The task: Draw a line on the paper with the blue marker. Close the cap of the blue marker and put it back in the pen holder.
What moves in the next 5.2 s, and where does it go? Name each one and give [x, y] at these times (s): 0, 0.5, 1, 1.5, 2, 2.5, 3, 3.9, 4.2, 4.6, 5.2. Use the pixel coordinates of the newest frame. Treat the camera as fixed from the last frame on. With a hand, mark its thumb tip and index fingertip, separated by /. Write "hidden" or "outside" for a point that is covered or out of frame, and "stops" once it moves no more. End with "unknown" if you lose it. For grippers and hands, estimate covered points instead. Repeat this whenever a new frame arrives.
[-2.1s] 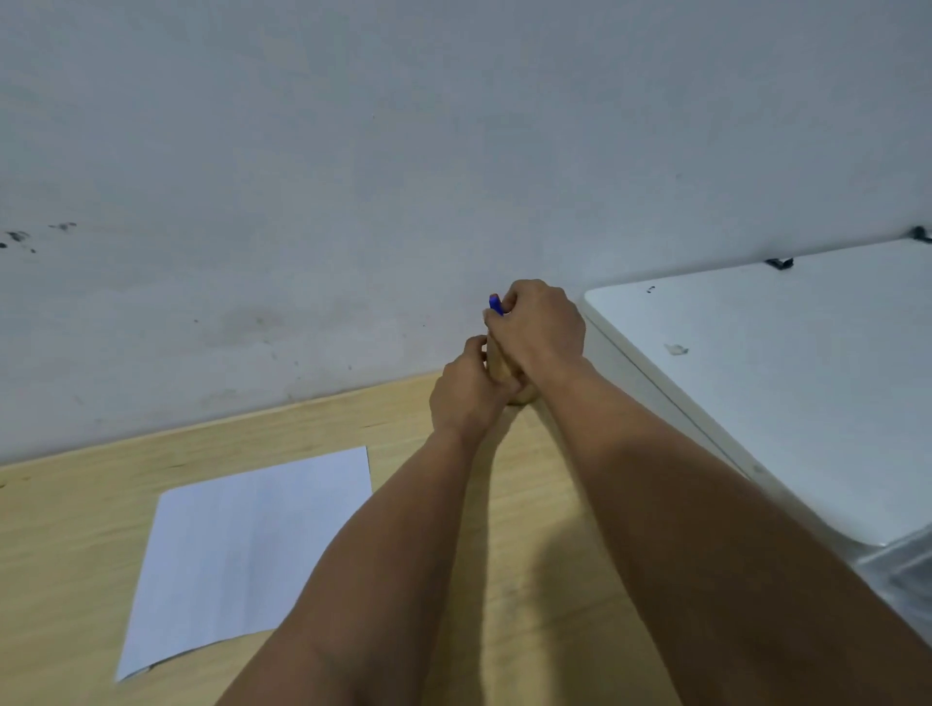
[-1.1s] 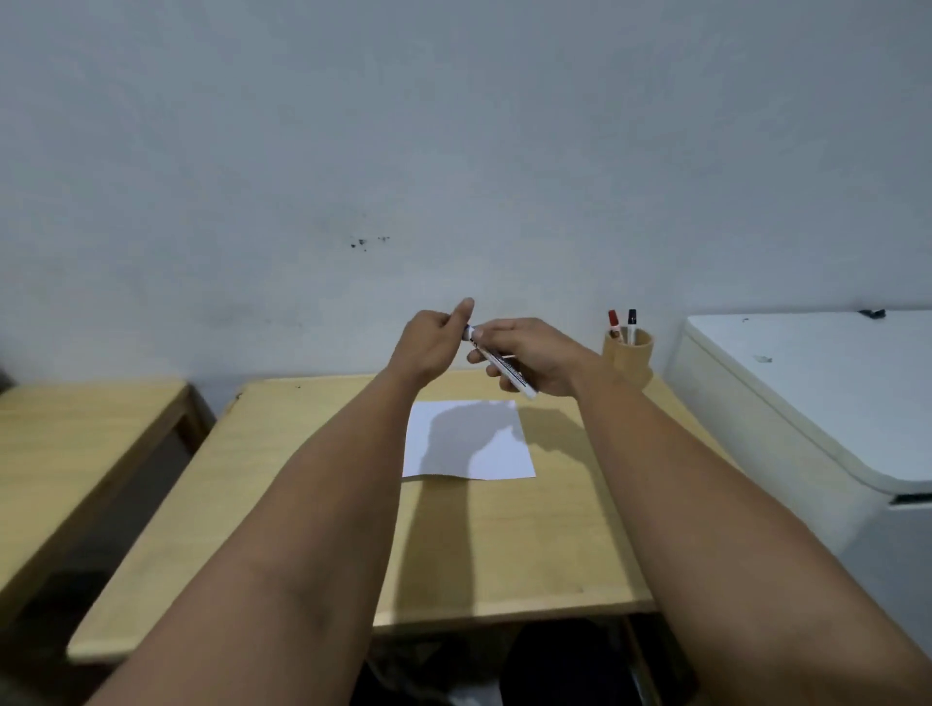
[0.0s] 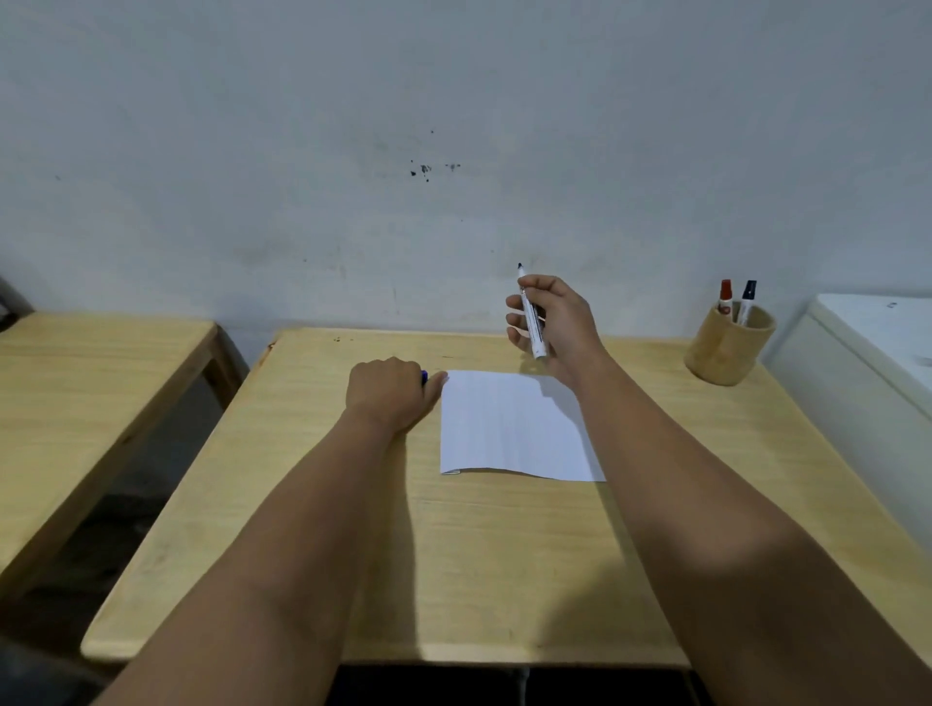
blue marker: [532, 314] [569, 287] [480, 420] [483, 343] [488, 361] [481, 361] [485, 358] [522, 348] [515, 309] [564, 317] [793, 265]
blue marker cap: [424, 377] [414, 377] [416, 380] [416, 380] [416, 380] [416, 380] [416, 380] [460, 308] [487, 275] [548, 291] [827, 213]
left hand: [440, 372]/[405, 398] [433, 375]/[396, 392] [462, 462]/[453, 414] [468, 461]/[454, 411] [461, 455]/[424, 402] [462, 458]/[424, 403] [460, 448]/[427, 415] [452, 297]/[461, 298] [480, 262]/[487, 264] [543, 283]/[551, 287] [740, 336]/[691, 284]
right hand: [527, 300]/[519, 290] [550, 302]/[542, 282] [460, 425]/[465, 395] [461, 337]/[455, 352] [456, 354]/[460, 373] [454, 359]/[457, 381] [454, 353]/[460, 372] [512, 323]/[502, 310] [516, 317]/[514, 298] [560, 320]/[556, 306] [815, 239]/[817, 233]

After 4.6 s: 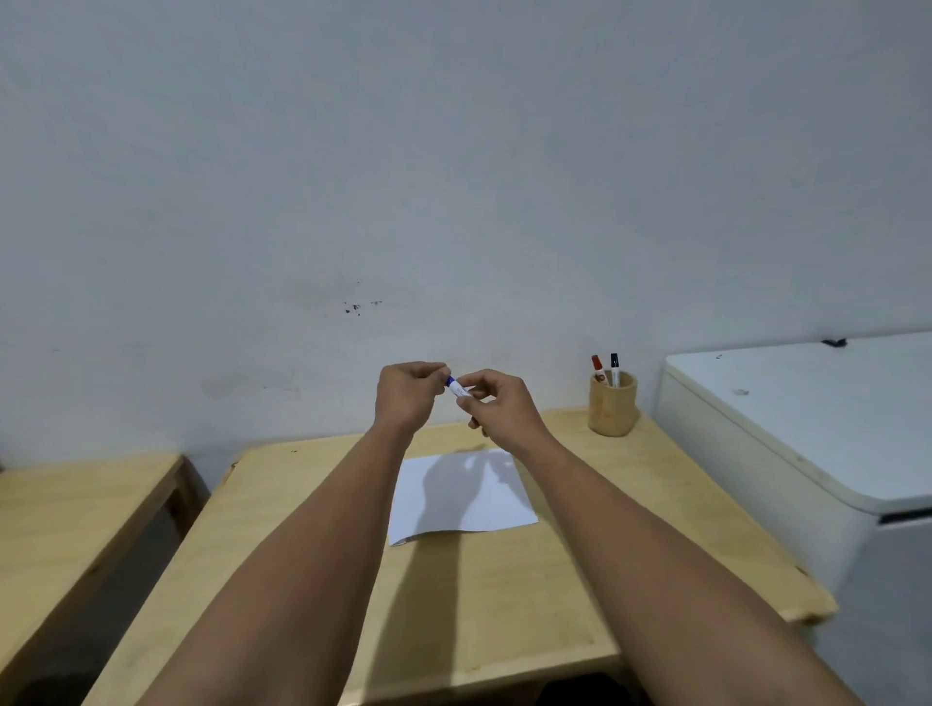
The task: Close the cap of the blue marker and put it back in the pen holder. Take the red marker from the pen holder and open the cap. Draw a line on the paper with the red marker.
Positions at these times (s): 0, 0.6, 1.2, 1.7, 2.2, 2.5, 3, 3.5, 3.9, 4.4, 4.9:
blue marker: [466, 397] [628, 339] [606, 377] stops
blue marker cap: [449, 380] [634, 302] [605, 361] stops
red marker: [600, 376] [600, 376] [600, 353] [600, 331] [431, 392] [422, 388] [450, 389] [438, 409] [414, 439] [421, 444] [418, 447]
red marker cap: [596, 361] [596, 361] [596, 361] [584, 289] [401, 374] [322, 400] [335, 426] [346, 452] [356, 471] stops
left hand: [443, 375]/[450, 377] [605, 394]/[568, 362] [636, 399]/[601, 379] [566, 374]/[568, 371] [396, 347]/[407, 390] [312, 372]/[319, 407] [370, 461]/[351, 472] [393, 494]/[378, 473] [402, 534]/[396, 498] [401, 530]/[368, 487] [402, 531]/[369, 488]
right hand: [461, 399]/[456, 389] [631, 320]/[632, 315] [595, 366]/[603, 366] [586, 299]/[585, 303] [415, 381]/[412, 392] [423, 393]/[421, 385] [429, 394]/[433, 385] [416, 394]/[409, 407] [388, 427]/[391, 450] [401, 450]/[403, 464] [398, 454]/[401, 469]

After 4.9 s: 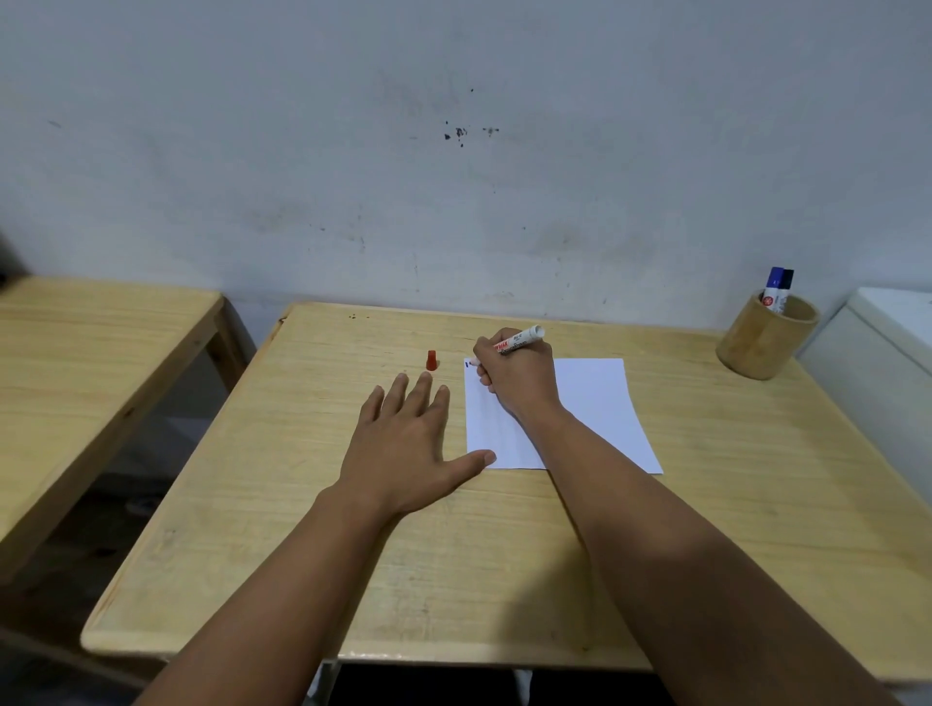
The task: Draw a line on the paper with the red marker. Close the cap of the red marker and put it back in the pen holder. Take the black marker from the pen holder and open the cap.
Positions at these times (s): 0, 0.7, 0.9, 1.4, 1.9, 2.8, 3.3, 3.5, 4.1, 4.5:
red marker: [510, 345] [536, 315] [540, 319] [562, 299] [596, 308] [782, 276] [786, 291] [772, 297] stops
red marker cap: [431, 360] [432, 356] [453, 333] [524, 251] [573, 272] [773, 247] [797, 254] [778, 275] stops
black marker: [781, 301] [781, 301] [781, 301] [781, 301] [781, 301] hidden hidden [789, 305] [885, 223] [677, 292]
black marker cap: [786, 278] [786, 278] [786, 278] [786, 278] [786, 278] hidden hidden [800, 278] [891, 179] [643, 247]
left hand: [489, 449]/[445, 383] [440, 357]/[442, 353] [451, 344]/[455, 343] [513, 239]/[518, 247] [567, 256]/[577, 263] [748, 266]/[735, 247] [811, 348]/[746, 295] [803, 343]/[761, 303] [794, 296]/[746, 279] [652, 198]/[630, 276]
right hand: [483, 348]/[484, 367] [493, 300]/[506, 327] [516, 323]/[514, 309] [566, 312]/[563, 279] [604, 320]/[591, 294] [763, 286]/[774, 268] [794, 261]/[796, 263] [801, 278]/[790, 270] [890, 189]/[862, 200] [662, 252]/[641, 277]

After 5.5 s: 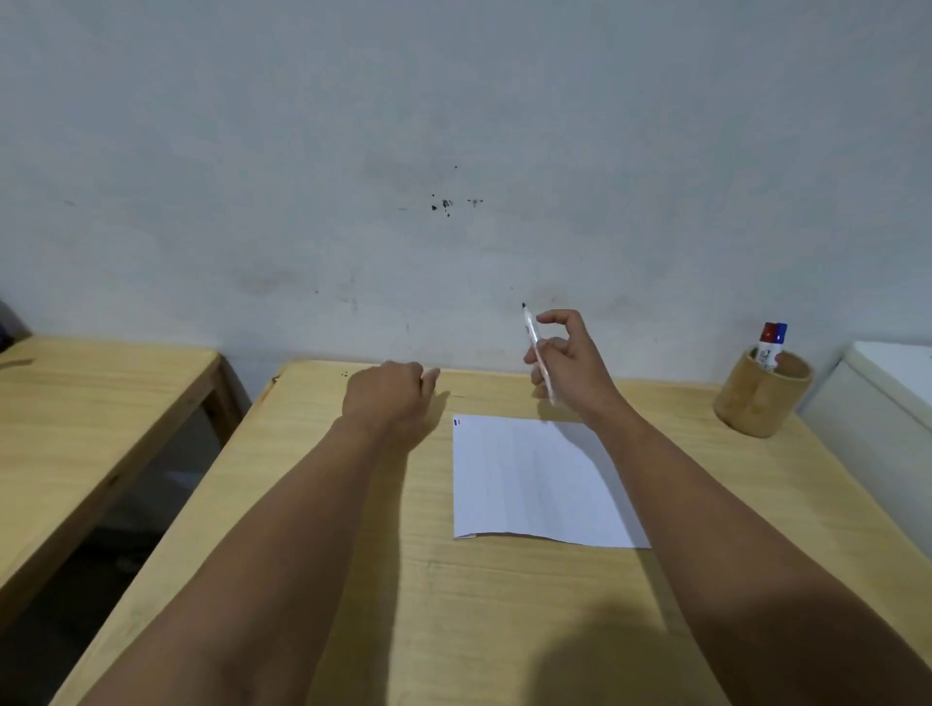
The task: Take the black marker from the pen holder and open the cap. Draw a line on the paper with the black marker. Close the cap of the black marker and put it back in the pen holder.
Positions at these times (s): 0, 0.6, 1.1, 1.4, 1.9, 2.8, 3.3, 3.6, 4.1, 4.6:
black marker: [539, 354] [565, 355] [504, 397] [506, 405] [498, 407] [528, 376] [560, 388] [611, 392] [725, 384] [907, 315]
black marker cap: hidden [428, 409] [428, 409] [428, 409] [428, 409] [436, 412] [502, 321] [539, 327] [646, 343] [870, 266]
left hand: [435, 367]/[414, 390] [452, 414]/[419, 402] [469, 502]/[432, 440] [470, 515]/[431, 433] [471, 523]/[431, 430] [439, 404]/[439, 400] [500, 307]/[503, 314] [541, 308]/[542, 317] [649, 322]/[650, 345] [777, 407]/[720, 348]
right hand: [543, 347]/[531, 332] [541, 334]/[526, 340] [469, 376]/[481, 407] [486, 402]/[487, 419] [477, 405]/[482, 428] [504, 379]/[502, 362] [538, 381]/[535, 356] [569, 372]/[564, 351] [655, 373]/[656, 363] [842, 299]/[874, 283]

